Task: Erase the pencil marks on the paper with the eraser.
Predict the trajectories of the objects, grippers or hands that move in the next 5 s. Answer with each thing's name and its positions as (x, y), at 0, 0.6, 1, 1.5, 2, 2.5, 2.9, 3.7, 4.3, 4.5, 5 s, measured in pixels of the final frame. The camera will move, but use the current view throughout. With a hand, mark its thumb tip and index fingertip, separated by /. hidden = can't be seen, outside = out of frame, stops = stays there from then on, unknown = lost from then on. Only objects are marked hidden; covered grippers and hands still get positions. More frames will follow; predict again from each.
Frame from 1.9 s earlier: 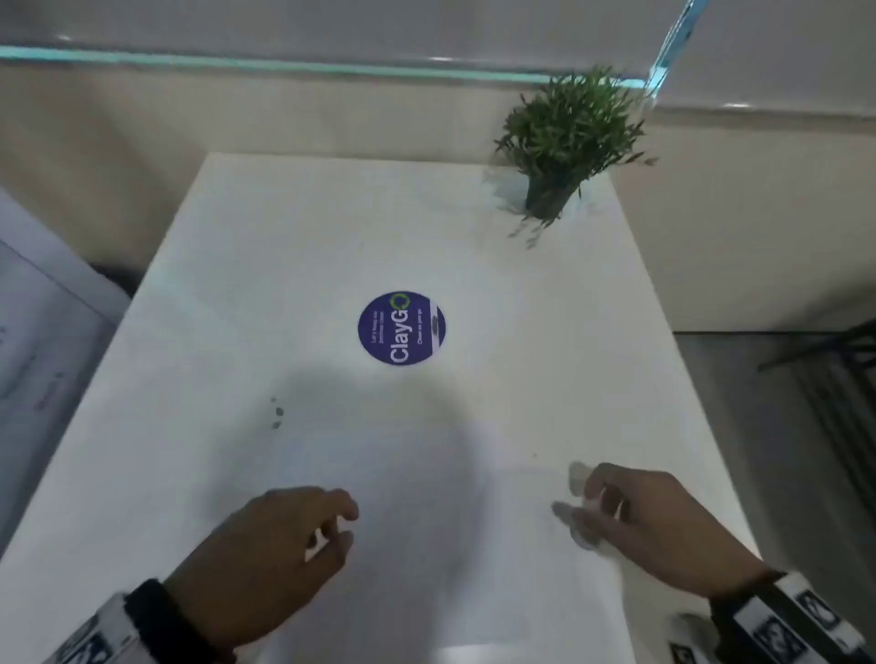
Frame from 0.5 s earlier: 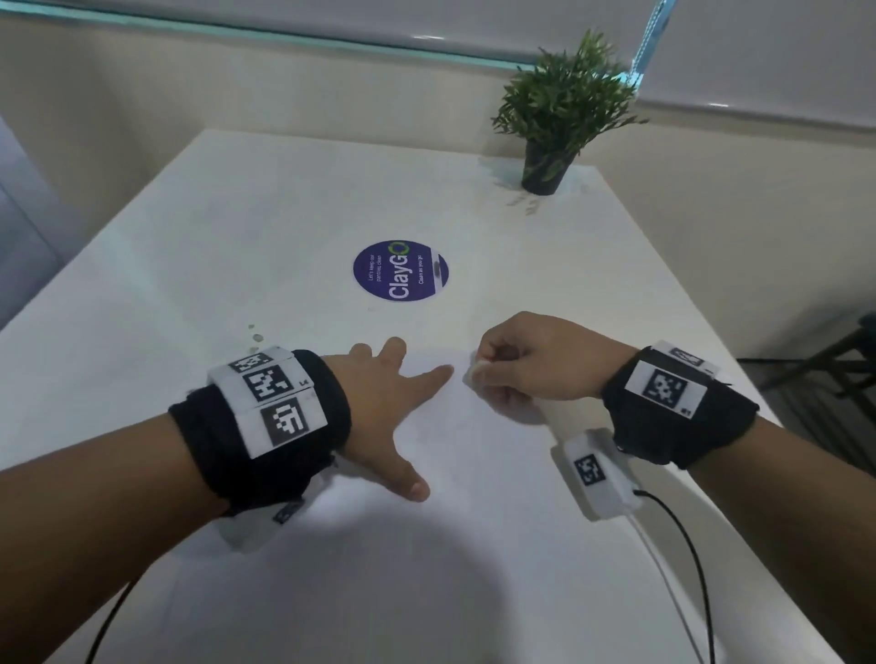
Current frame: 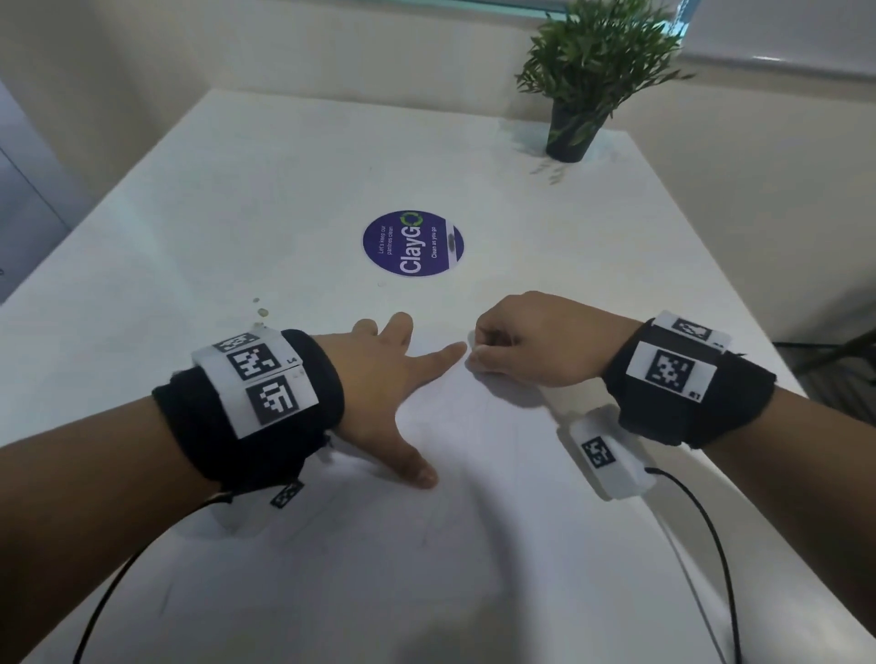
small white eraser: (472, 340) (483, 336) (479, 339) (481, 349) (474, 368) (495, 355) (507, 345) (480, 363) (469, 377) (505, 347) (476, 372)
right hand: (471, 349)/(499, 363) (477, 349)/(511, 364) (474, 349)/(509, 366) (475, 360)/(516, 379) (471, 377)/(520, 398) (490, 367)/(536, 392) (498, 359)/(544, 386) (474, 377)/(523, 394) (471, 388)/(519, 398) (497, 359)/(542, 369) (475, 383)/(521, 395)

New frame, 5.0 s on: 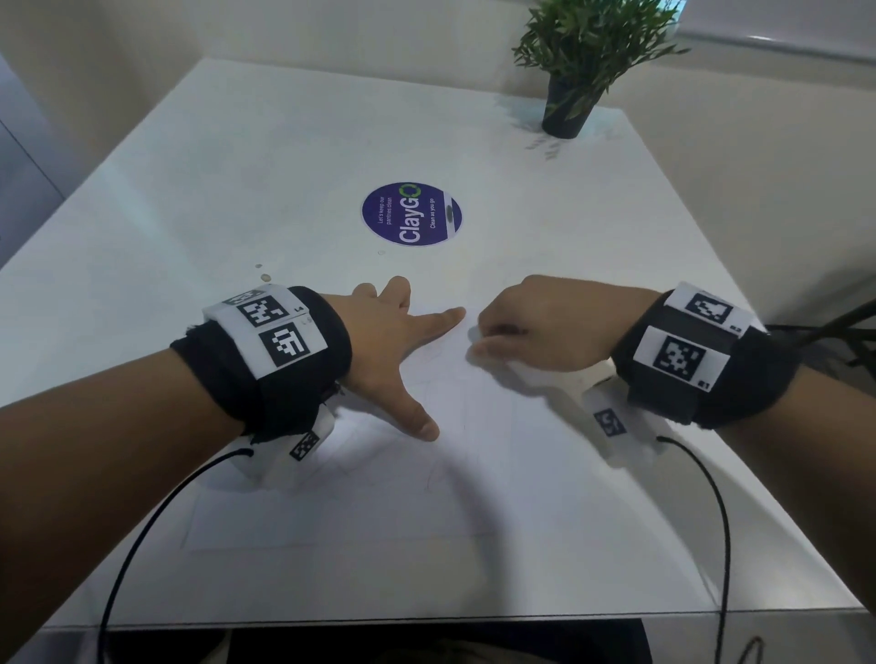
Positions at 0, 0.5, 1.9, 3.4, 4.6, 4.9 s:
small white eraser: (475, 334) (475, 336) (552, 225) (511, 325) (481, 376) (511, 351)
left hand: (437, 438)/(459, 306) (436, 438)/(459, 307) (441, 437)/(439, 277) (450, 471)/(446, 351) stops
right hand: (474, 344)/(518, 354) (474, 348)/(516, 361) (551, 219)/(547, 240) (499, 337)/(542, 352) (480, 386)/(526, 401) (501, 363)/(541, 379)

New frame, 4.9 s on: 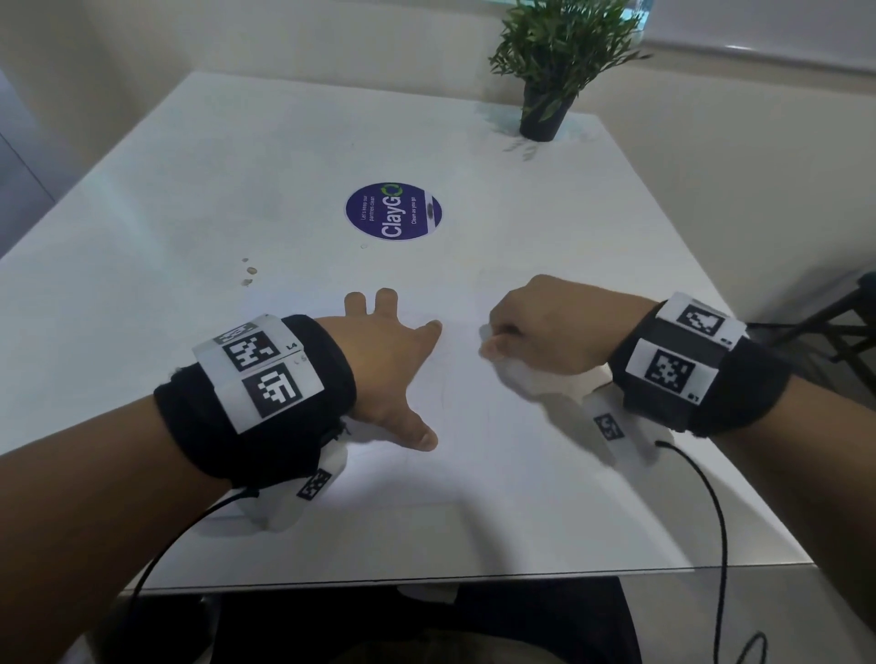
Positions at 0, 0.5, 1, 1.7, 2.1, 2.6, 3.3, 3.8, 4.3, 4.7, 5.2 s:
small white eraser: (486, 333) (456, 373) (467, 373) (454, 387) (452, 397) (472, 380) (452, 398) (501, 367) (481, 392) (468, 426) (496, 397)
left hand: (429, 445)/(423, 339) (429, 446)/(423, 341) (429, 447)/(422, 344) (435, 437)/(445, 370) (435, 443)/(449, 362) stops
right hand: (477, 344)/(515, 357) (455, 383)/(503, 393) (465, 386)/(507, 399) (454, 401)/(500, 411) (453, 410)/(501, 420) (467, 395)/(513, 407) (449, 412)/(499, 423) (492, 377)/(537, 395) (479, 406)/(527, 415) (470, 440)/(523, 443) (490, 416)/(538, 425)

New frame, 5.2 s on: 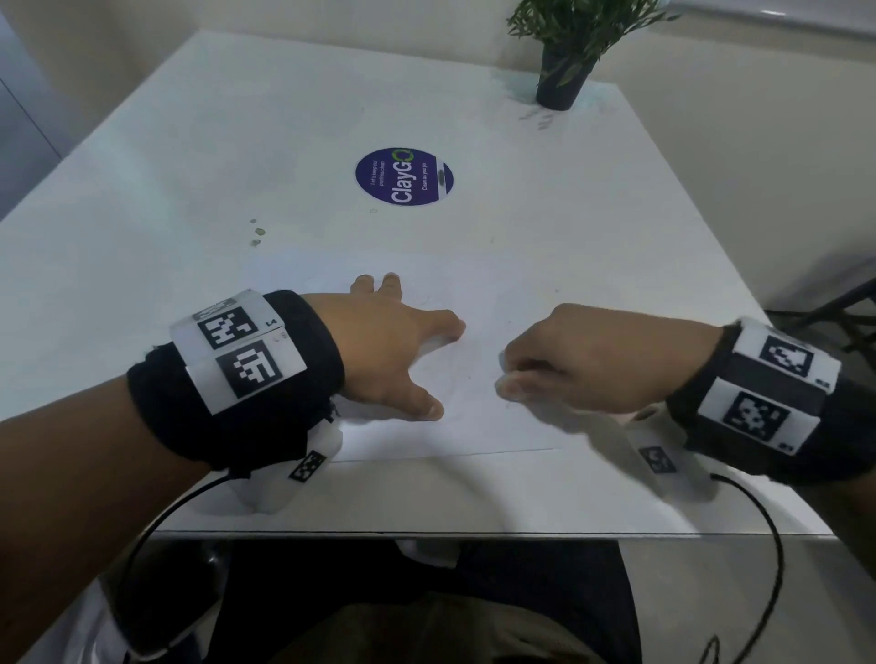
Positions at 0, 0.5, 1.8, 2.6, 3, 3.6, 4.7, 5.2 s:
small white eraser: (504, 361) (465, 388) (447, 388) (438, 386) (517, 246) (480, 321) (424, 362) (451, 319)
left hand: (439, 410)/(457, 328) (429, 460)/(458, 316) (429, 461)/(459, 315) (432, 445)/(464, 309) (411, 433)/(429, 277) (403, 429)/(428, 281) (419, 429)/(433, 283) (418, 425)/(434, 282)
right hand: (497, 380)/(545, 390) (458, 404)/(509, 413) (446, 405)/(496, 408) (427, 380)/(449, 414) (505, 242)/(501, 276) (469, 301)/(479, 337) (426, 382)/(473, 384) (446, 331)/(493, 337)

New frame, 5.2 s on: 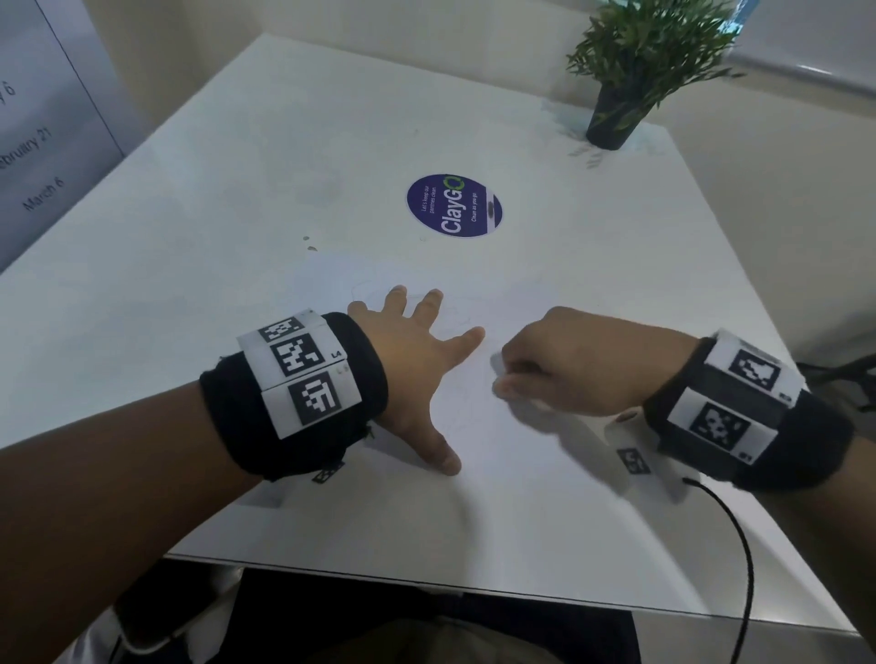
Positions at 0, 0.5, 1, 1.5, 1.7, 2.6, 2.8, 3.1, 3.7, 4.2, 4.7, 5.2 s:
small white eraser: (498, 364) (460, 406) (477, 378) (507, 327) (475, 361) (508, 314) (473, 337) (499, 311) (483, 371) (504, 375) (504, 388) (496, 391)
left hand: (457, 469)/(481, 322) (457, 470)/(480, 321) (458, 470)/(480, 322) (455, 471)/(475, 317) (456, 470)/(472, 317) (454, 472)/(463, 311) (453, 473)/(462, 312) (453, 472)/(463, 312) (456, 472)/(455, 308) (451, 499)/(456, 325) (452, 501)/(456, 327) (439, 483)/(453, 339)
right hand: (493, 376)/(540, 388) (468, 426)/(514, 428) (474, 402)/(521, 407) (500, 341)/(544, 354) (473, 378)/(524, 384) (500, 329)/(541, 344) (473, 346)/(517, 355) (492, 322)/(533, 334) (471, 357)/(486, 391) (495, 360)/(486, 390) (493, 375)/(486, 420) (490, 367)/(490, 405)

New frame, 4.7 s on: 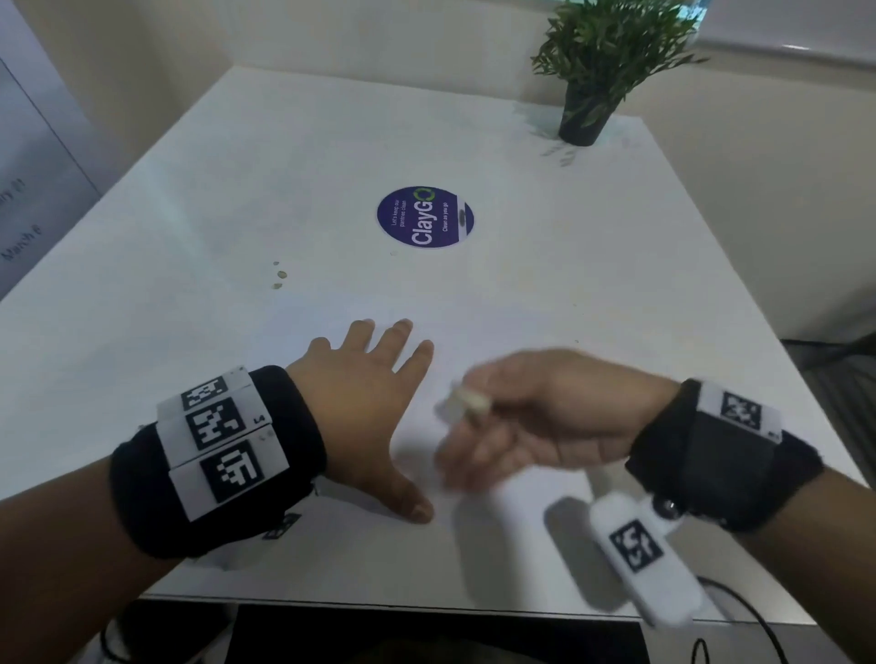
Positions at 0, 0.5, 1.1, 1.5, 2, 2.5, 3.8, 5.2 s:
small white eraser: (471, 400) (464, 403) (436, 355) (432, 355) (457, 321) (479, 304) (458, 293) (428, 314)
left hand: (427, 519)/(428, 340) (414, 501)/(426, 353) (423, 412)/(399, 359) (423, 410)/(393, 359) (420, 410)/(397, 360) (419, 410)/(395, 357) (423, 409)/(378, 367) (425, 410)/(374, 369)
right hand: (458, 388)/(455, 434) (456, 379)/(459, 418) (433, 370)/(472, 383) (434, 372)/(479, 377) (450, 339)/(490, 348) (475, 315)/(515, 322) (451, 301)/(489, 313) (420, 303)/(427, 331)

